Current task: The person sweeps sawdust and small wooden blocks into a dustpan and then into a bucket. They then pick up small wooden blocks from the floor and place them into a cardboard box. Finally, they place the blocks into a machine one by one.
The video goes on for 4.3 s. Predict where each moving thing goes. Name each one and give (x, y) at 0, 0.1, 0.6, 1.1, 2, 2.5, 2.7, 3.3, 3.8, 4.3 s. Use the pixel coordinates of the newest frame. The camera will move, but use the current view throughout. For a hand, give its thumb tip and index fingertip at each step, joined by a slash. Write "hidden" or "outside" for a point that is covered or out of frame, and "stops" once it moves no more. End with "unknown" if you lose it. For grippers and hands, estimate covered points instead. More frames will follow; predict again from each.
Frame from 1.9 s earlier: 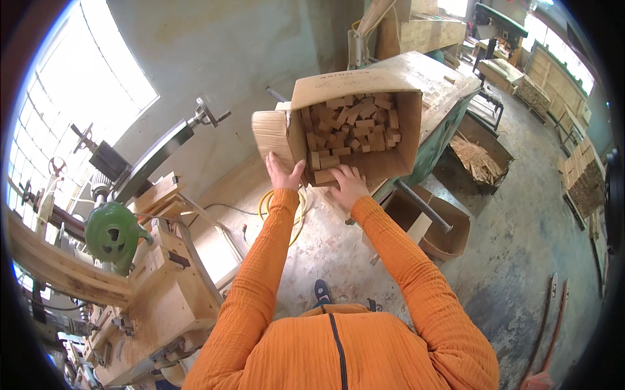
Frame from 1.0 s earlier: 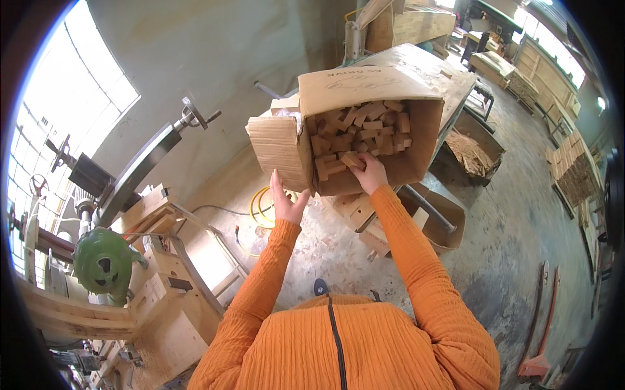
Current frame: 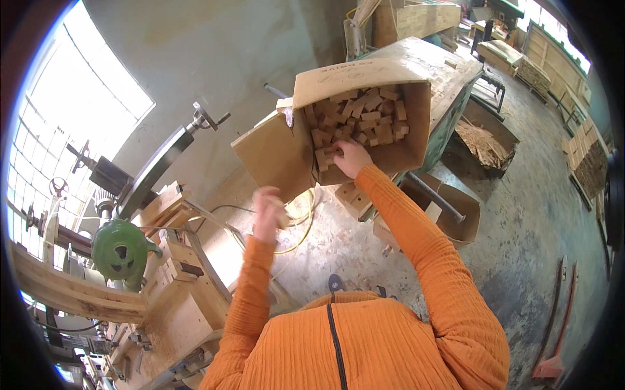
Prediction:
stack of small wooden blocks: (279, 214) (305, 238) (314, 268) (315, 259) (316, 239) (321, 252) (317, 264) (271, 308) (217, 352) outside
left hand: (279, 207)/(277, 194) (303, 227)/(300, 212) (314, 255)/(316, 245) (315, 251)/(315, 247) (310, 235)/(315, 228) (312, 258)/(313, 251) (309, 269)/(309, 259) (278, 307)/(272, 299) (194, 357)/(212, 336) (168, 389)/(180, 378)
right hand: (328, 158)/(332, 147) (317, 165)/(321, 144) (304, 169)/(304, 152) (321, 171)/(315, 152) (316, 234)/(314, 214) (321, 255)/(329, 233) (318, 269)/(321, 246) (286, 303)/(281, 293) (236, 359)/(204, 338) outside

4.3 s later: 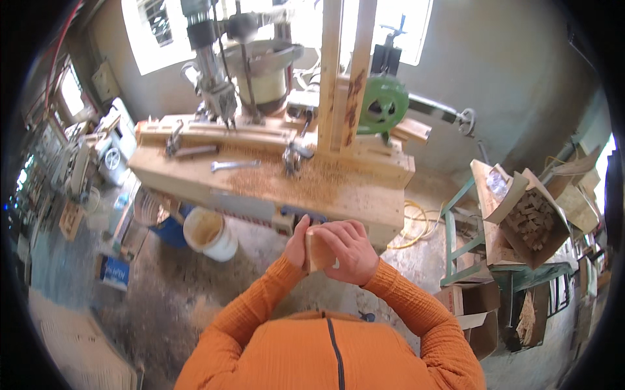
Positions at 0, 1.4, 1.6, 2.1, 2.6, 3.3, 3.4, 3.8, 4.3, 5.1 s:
stack of small wooden blocks: (317, 251) outside outside hidden hidden hidden hidden hidden hidden hidden
stack of small wooden blocks: hidden hidden hidden hidden hidden hidden hidden (519, 228) (485, 240) (477, 245)
left hand: (302, 215)/(335, 222) (269, 274)/(273, 273) (269, 280)/(272, 277) (279, 280)/(282, 277) (366, 283)/(367, 280) (428, 272)/(425, 270) (439, 272)/(437, 270) (495, 249)/(492, 246) (488, 238)/(483, 234) (482, 247)/(479, 241)
right hand: (334, 258)/(321, 227) outside outside (361, 24)/outside (494, 220)/(495, 216) (514, 214)/(518, 200) (518, 217)/(521, 205) (518, 234)/(523, 230) (524, 229)/(528, 225) (512, 224)/(517, 220)

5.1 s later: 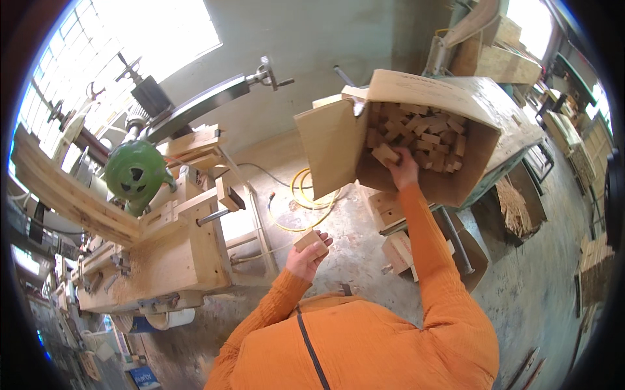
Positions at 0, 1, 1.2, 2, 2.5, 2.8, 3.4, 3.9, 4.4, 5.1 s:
stack of small wooden blocks: (311, 244) (245, 301) (217, 357) (203, 385) (178, 352) (185, 359) (174, 348) (162, 344) (135, 333) (129, 332)
left hand: (317, 244)/(317, 233) (251, 305)/(250, 295) (224, 363)/(218, 353) (210, 389)/(197, 382) (171, 363)/(177, 345) (167, 348)/(184, 340) (168, 341)/(176, 335) (166, 340)/(169, 335) (142, 330)/(141, 322) (136, 333)/(134, 326)
right hand: (386, 160)/(394, 149) (258, 310)/(252, 285) (226, 356)/(217, 341) (208, 380)/(199, 372) (193, 364)/(167, 339) (201, 367)/(168, 349) (188, 358)/(159, 338) (174, 359)/(150, 341) (148, 346)/(123, 332) (142, 345)/(117, 329)

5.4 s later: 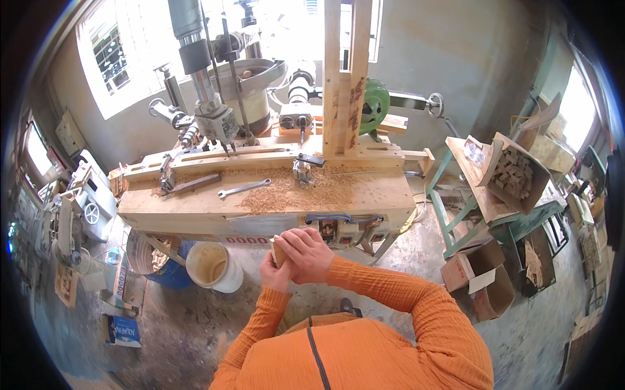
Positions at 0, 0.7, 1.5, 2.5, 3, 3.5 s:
stack of small wooden blocks: (279, 252) outside outside stops
left hand: (292, 254)/(286, 248) (280, 285)/(274, 273) (291, 293)/(285, 289) (312, 292)/(305, 288) (312, 295)/(304, 288) (312, 298)/(305, 291)
right hand: (296, 272)/(282, 239) (352, 4)/outside outside outside outside outside

